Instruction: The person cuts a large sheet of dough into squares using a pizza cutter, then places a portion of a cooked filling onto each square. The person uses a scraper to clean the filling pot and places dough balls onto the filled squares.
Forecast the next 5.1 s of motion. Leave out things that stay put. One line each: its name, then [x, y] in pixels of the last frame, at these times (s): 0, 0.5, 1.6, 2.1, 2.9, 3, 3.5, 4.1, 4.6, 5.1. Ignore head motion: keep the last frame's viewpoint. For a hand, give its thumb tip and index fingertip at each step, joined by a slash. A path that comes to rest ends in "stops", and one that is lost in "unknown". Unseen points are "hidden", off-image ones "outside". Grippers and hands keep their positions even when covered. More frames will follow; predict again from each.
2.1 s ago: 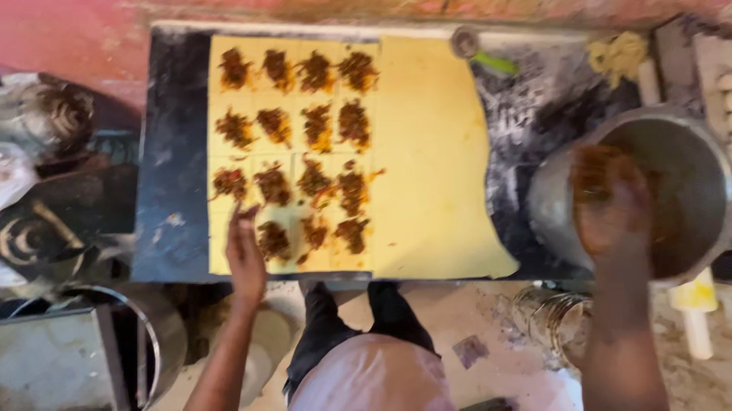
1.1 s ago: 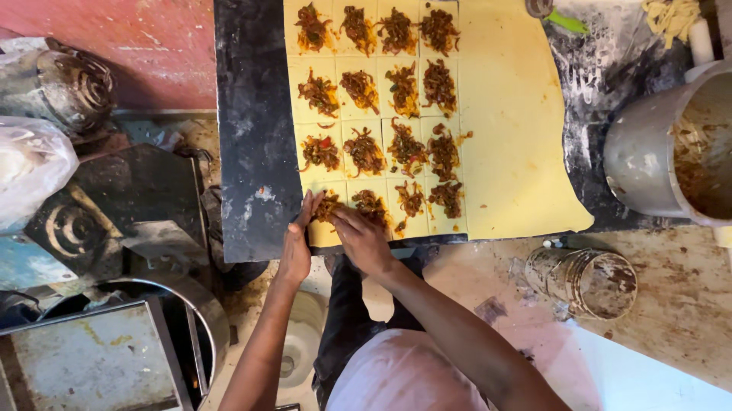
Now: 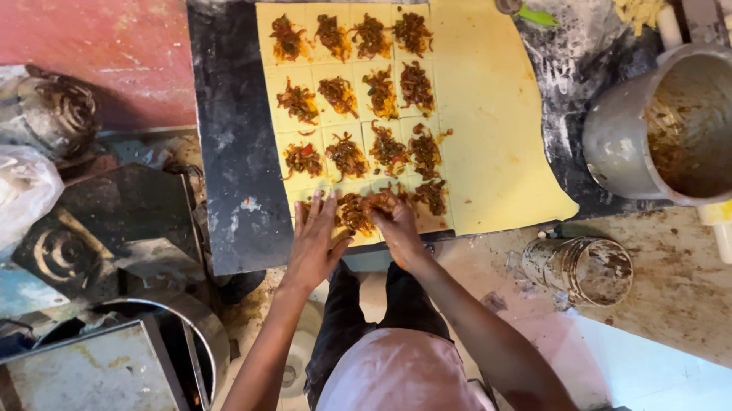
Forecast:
left hand: [350, 239]/[329, 194] [356, 226]/[331, 177] [382, 203]/[394, 161] [364, 201]/[375, 163] [287, 230]/[260, 207] [285, 229]/[258, 207] [285, 226]/[260, 204] [290, 223]/[266, 200] [317, 210]/[298, 185] [610, 173]/[588, 145]
right hand: [371, 208]/[371, 198] [400, 208]/[396, 199] [424, 209]/[417, 188] [429, 198]/[430, 190] [409, 167]/[410, 154] [398, 165]/[394, 156] [398, 166]/[399, 156] [439, 145]/[437, 135] [563, 115]/[557, 117] [642, 151]/[641, 155]

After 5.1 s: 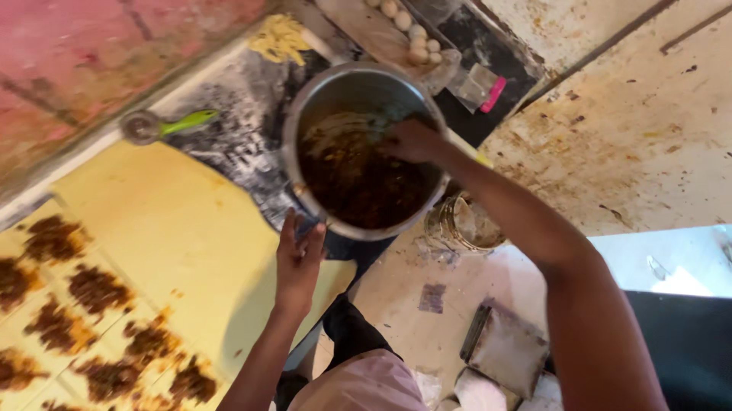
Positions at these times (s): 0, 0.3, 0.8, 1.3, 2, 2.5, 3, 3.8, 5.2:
metal pot of filling: [366, 151] [370, 148] [393, 138] stops
left hand: [317, 236]/[292, 214] [338, 209]/[325, 194] [292, 241]/[255, 221] outside outside outside outside outside outside
right hand: [382, 150]/[390, 149] [362, 200]/[363, 199] [389, 151]/[393, 143] [211, 229]/[187, 222] [49, 400]/[29, 393] outside/[13, 410] outside outside [349, 118]/[344, 111]

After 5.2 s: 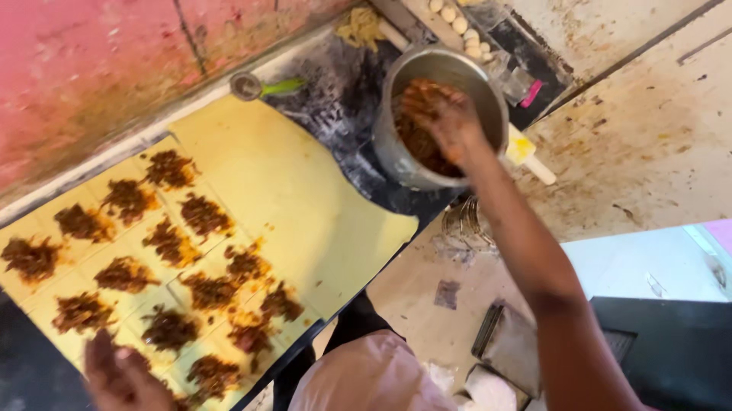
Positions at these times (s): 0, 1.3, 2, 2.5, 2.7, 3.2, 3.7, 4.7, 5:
left hand: [128, 349]/[99, 341] [395, 188]/[369, 162] outside [55, 403]/[25, 400] [98, 327]/[60, 312] [133, 290]/[79, 264] [111, 297]/[40, 284] [45, 383]/outside [48, 382]/outside
right hand: [425, 96]/[419, 91] [460, 120]/[458, 106] [188, 194]/[170, 177] [165, 247]/[164, 231] [168, 249]/[166, 232] [177, 245]/[179, 234] [190, 232]/[200, 211] [146, 198]/[138, 190] [159, 195]/[161, 186]

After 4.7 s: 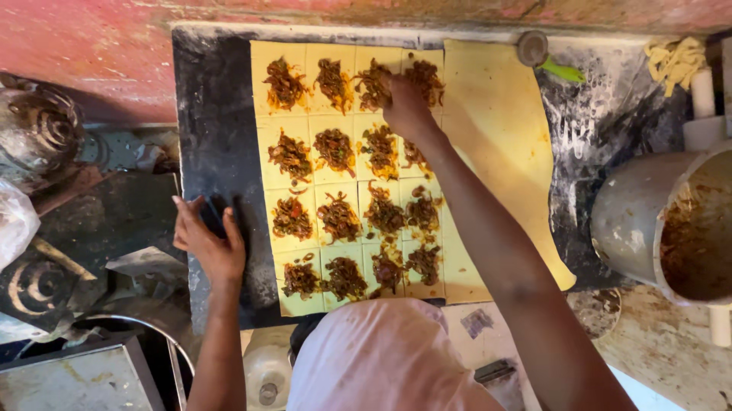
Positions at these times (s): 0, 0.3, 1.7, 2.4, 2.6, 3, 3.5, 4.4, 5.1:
metal pot of filling: [669, 223] [669, 223] [669, 223] [669, 223] [669, 223] [669, 223] [669, 223] [666, 210] outside
pink-handled dough scraper: outside outside outside outside outside outside outside outside [689, 181]
left hand: [229, 212]/[175, 200] [230, 212]/[178, 199] [228, 208]/[178, 192] [227, 210]/[179, 194] [230, 204]/[187, 188] [277, 220]/[241, 201] [574, 270]/[590, 238] [643, 222]/[637, 196] outside
right hand: [384, 98]/[381, 84] [386, 98]/[391, 90] [368, 105]/[369, 95] [355, 54]/[357, 44] [339, 85]/[347, 67] [590, 137]/[557, 150] outside [706, 297]/[704, 292] [695, 173]/[711, 184]

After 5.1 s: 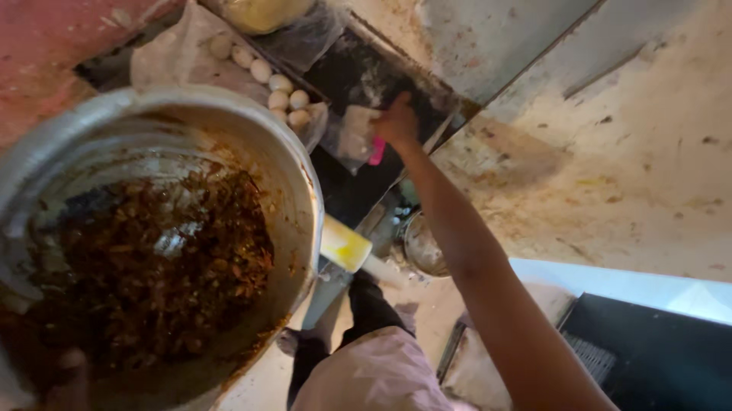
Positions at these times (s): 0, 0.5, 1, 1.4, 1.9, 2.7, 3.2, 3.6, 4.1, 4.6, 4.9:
metal pot of filling: [149, 251] [307, 158] [348, 36] [260, 86] [171, 142] [370, 59] stops
pink-handled dough scraper: [363, 135] outside [629, 221] [634, 249] [672, 311] [392, 186] [447, 221] [384, 273] [237, 407] outside outside
plastic-lined tray of white balls: [212, 63] [212, 63] [212, 63] hidden hidden [177, 157] [216, 154] stops
white egg-like ball piece: hidden hidden hidden hidden hidden [242, 197] [250, 196] [236, 207] outside outside outside
left hand: [155, 359]/[102, 333] [229, 207]/[178, 166] [296, 79]/[267, 64] [231, 143]/[162, 140] [181, 238]/[144, 213] [201, 273]/[193, 263] [252, 213]/[248, 173] [258, 218]/[231, 197] outside outside outside
right hand: [366, 117]/[396, 102] [479, 14]/[487, 4] [666, 204]/[663, 214] [680, 247]/[676, 241] outside [419, 169]/[406, 163] [470, 198]/[442, 182] [392, 247]/[377, 247] [214, 401]/[226, 385] outside outside

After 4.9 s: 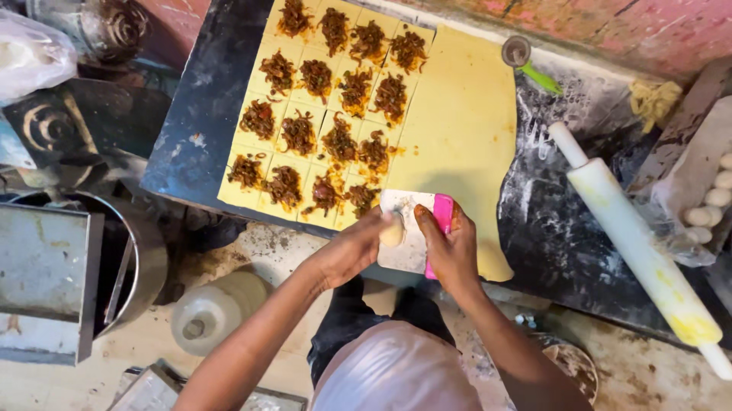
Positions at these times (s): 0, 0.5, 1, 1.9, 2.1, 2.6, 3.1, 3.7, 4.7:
pink-handled dough scraper: [414, 233] [395, 226] [366, 218] [699, 311] [722, 357] [698, 279] [571, 210] [382, 192] [350, 181]
white egg-like ball piece: [391, 231] [377, 211] hidden hidden hidden [397, 181] [397, 181] hidden hidden
white egg-like ball piece: hidden hidden hidden outside [708, 245] [703, 212] [538, 191] [360, 189] [304, 188]
left hand: [392, 212]/[401, 216] [330, 210]/[327, 173] [347, 199]/[347, 195] [683, 227]/[716, 222] [698, 234]/[724, 236] [705, 223]/[701, 219] [552, 184]/[546, 188] [339, 182]/[348, 171] [278, 191]/[282, 159]
right hand: [420, 213]/[418, 208] [409, 207]/[406, 206] [373, 214]/[372, 212] outside outside [717, 283]/[714, 288] [574, 202]/[582, 193] [386, 177]/[392, 169] [360, 177]/[362, 172]

